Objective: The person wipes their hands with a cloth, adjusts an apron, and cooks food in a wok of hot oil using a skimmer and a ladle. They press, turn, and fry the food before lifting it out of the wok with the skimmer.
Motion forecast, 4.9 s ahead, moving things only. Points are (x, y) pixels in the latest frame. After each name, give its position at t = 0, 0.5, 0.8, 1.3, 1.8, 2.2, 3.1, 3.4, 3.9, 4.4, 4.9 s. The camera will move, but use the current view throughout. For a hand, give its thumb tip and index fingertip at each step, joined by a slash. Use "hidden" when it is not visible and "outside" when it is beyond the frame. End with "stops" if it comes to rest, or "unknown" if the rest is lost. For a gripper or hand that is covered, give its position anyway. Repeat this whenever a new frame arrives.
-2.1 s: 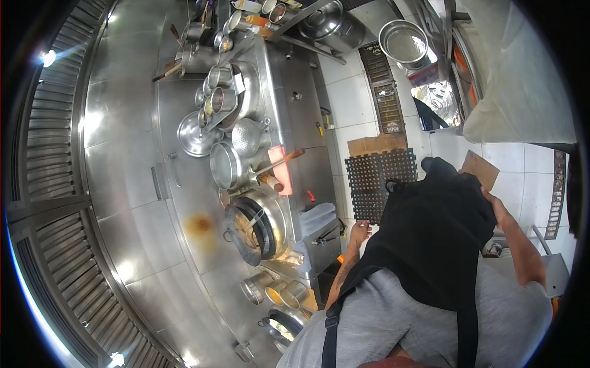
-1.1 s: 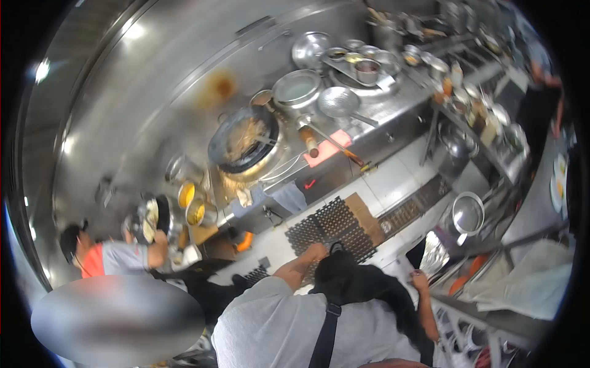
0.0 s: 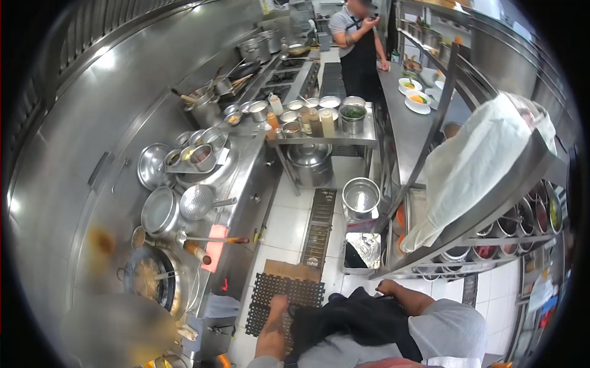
wire mesh skimmer: (150, 278) (150, 278) (150, 278) (150, 278) (150, 278) (150, 278) (127, 288) (125, 281) (136, 293) (140, 294) (131, 267)
left hand: (288, 298)/(287, 302) (300, 311)/(297, 312) (290, 307)/(286, 308) (276, 241)/(282, 242) (191, 255)/(203, 260) (170, 271)/(178, 269) (156, 322)/(159, 322) (155, 316)/(156, 315) (159, 325)/(159, 327) (155, 321)/(157, 323) (144, 304)/(146, 307)
right hand: (374, 291)/(379, 289) (378, 292)/(383, 292) (374, 284)/(379, 287) (387, 305)/(388, 308) (379, 290)/(380, 290) (352, 279)/(354, 279) (363, 275)/(366, 276) (379, 283)/(384, 285) (375, 283)/(378, 281) (327, 292)/(330, 292) (261, 263)/(262, 257)

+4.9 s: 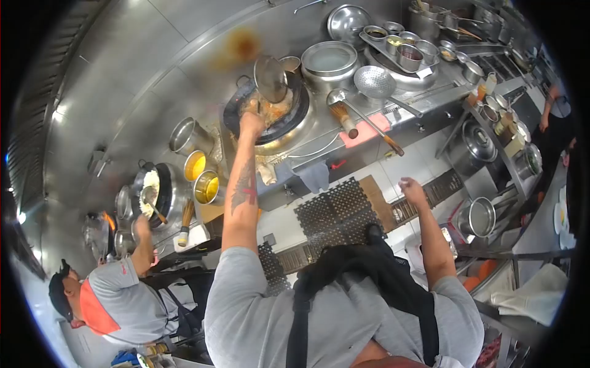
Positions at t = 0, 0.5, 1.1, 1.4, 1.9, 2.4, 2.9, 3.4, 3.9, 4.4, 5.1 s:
wire mesh skimmer: (269, 80) (270, 72) (235, 107) (233, 105) (228, 104) (260, 90) (271, 75) (268, 71) (270, 82) (283, 74) (281, 84)
long steel ladle with wooden grip: (363, 119) (363, 117) (308, 95) (294, 117) (291, 98) (321, 92) (331, 89) (329, 88) (338, 99) (344, 80) (365, 104)
left hand: (261, 121)/(260, 124) (271, 107)/(267, 109) (241, 133)/(237, 137) (232, 142)/(230, 142) (222, 148)/(223, 150) (247, 132)/(252, 135) (270, 119)/(278, 125) (274, 114)/(278, 117) (278, 127)/(273, 132) (286, 119)/(279, 120) (284, 121)/(279, 120)
right hand: (400, 184)/(403, 180) (398, 146)/(401, 137) (346, 128)/(346, 123) (320, 142)/(316, 128) (309, 131)/(310, 123) (354, 116)/(349, 106) (367, 112)/(362, 102) (364, 110)/(362, 103) (363, 123)/(362, 117) (375, 108)/(375, 98) (396, 132)/(396, 123)

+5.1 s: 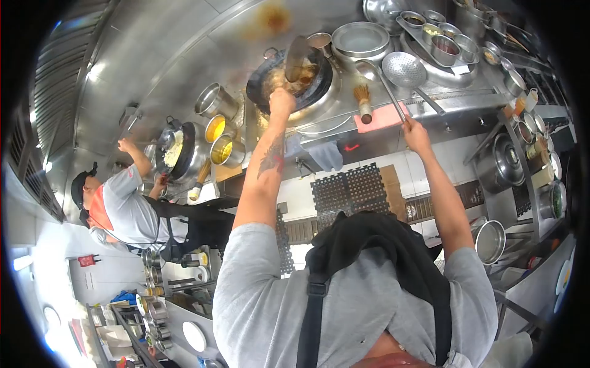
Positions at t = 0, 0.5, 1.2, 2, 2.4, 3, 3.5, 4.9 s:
wire mesh skimmer: (295, 61) (273, 51) (283, 61) (278, 56) (269, 64) (252, 80) (261, 88) (268, 55)
long steel ladle with wooden grip: (386, 91) (392, 103) (394, 115) stops
left hand: (288, 98)/(285, 96) (259, 90)/(258, 91) (259, 83)/(258, 86) (243, 75)/(240, 72) (245, 93)/(244, 93) (255, 98)/(258, 101) (255, 116)/(258, 118) (265, 70)/(260, 70)
right hand: (405, 125)/(408, 116) (409, 140)/(411, 126) (423, 167)/(429, 155) (432, 224)/(433, 224) (428, 207)/(428, 207) (430, 238)/(432, 234) (436, 240)/(440, 236) (423, 226)/(428, 224)

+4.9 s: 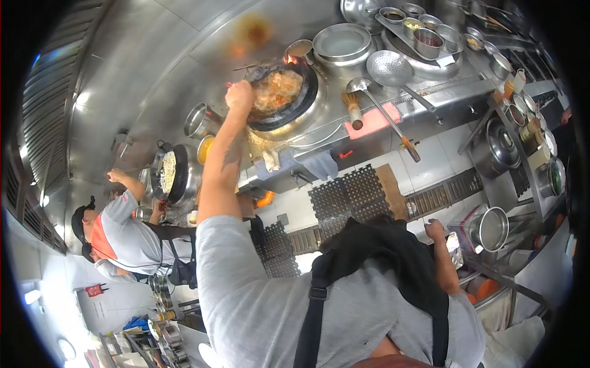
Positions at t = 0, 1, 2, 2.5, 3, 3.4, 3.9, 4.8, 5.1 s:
wire mesh skimmer: (251, 72) (280, 83) (252, 57) (247, 65) (257, 98) (286, 81) stops
left hand: (249, 89)/(244, 89) (249, 124)/(249, 125) (236, 112)/(238, 110) (233, 112)/(234, 111) (282, 94)/(280, 97) (427, 236)/(428, 226) (373, 190)/(370, 188) (478, 336)/(512, 310) (496, 345)/(497, 342)

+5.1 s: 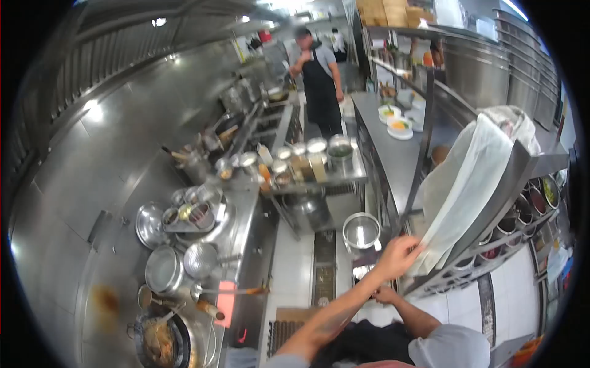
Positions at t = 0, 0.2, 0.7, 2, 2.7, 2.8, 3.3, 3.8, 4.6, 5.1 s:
left hand: (421, 247)/(421, 244) (339, 290)/(336, 289) (289, 367)/outside (308, 362)/(306, 365) (308, 361)/(308, 361) (307, 358)/(308, 358) (307, 359)/(305, 360) (310, 356)/(310, 358) (294, 354)/(292, 356) (293, 348)/(290, 348)
right hand: (373, 294)/(371, 293) (373, 296)/(371, 293) (376, 310)/(378, 312) (382, 313)/(384, 314) (358, 314)/(359, 315) (363, 314)/(365, 315) (393, 310)/(394, 311) (386, 306)/(390, 307) (393, 316)/(384, 326) (389, 319)/(381, 328)

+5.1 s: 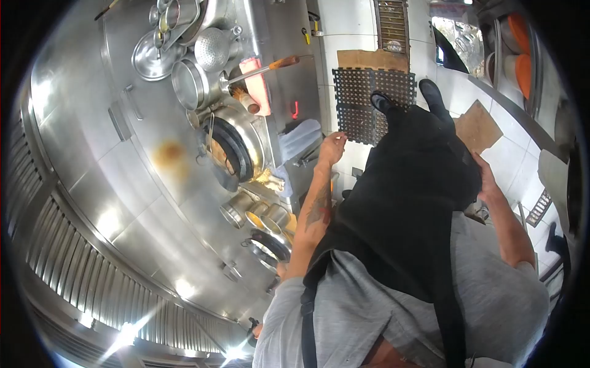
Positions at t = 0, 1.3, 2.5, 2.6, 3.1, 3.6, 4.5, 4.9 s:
wire mesh skimmer: (211, 138) (211, 138) (211, 138) (211, 138) (211, 138) (202, 171) (207, 143) (187, 163)
long steel ladle with wooden grip: (254, 73) (254, 73) (254, 73) (254, 73) (254, 73) (254, 73) (247, 73) (204, 146)
left hand: (345, 138)/(343, 136) (343, 137)/(342, 135) (295, 111)/(297, 113) (298, 107)/(299, 111) (232, 123)/(237, 115) (198, 186)/(198, 182) (224, 191)/(227, 189) (210, 217)/(209, 214)
right hand: (475, 150)/(460, 154) (473, 149)/(459, 153) (463, 102)/(467, 103) (468, 123)/(471, 120) (444, 120)/(447, 117) (454, 103)/(454, 103) (276, 75)/(270, 67) (231, 167)/(226, 158)

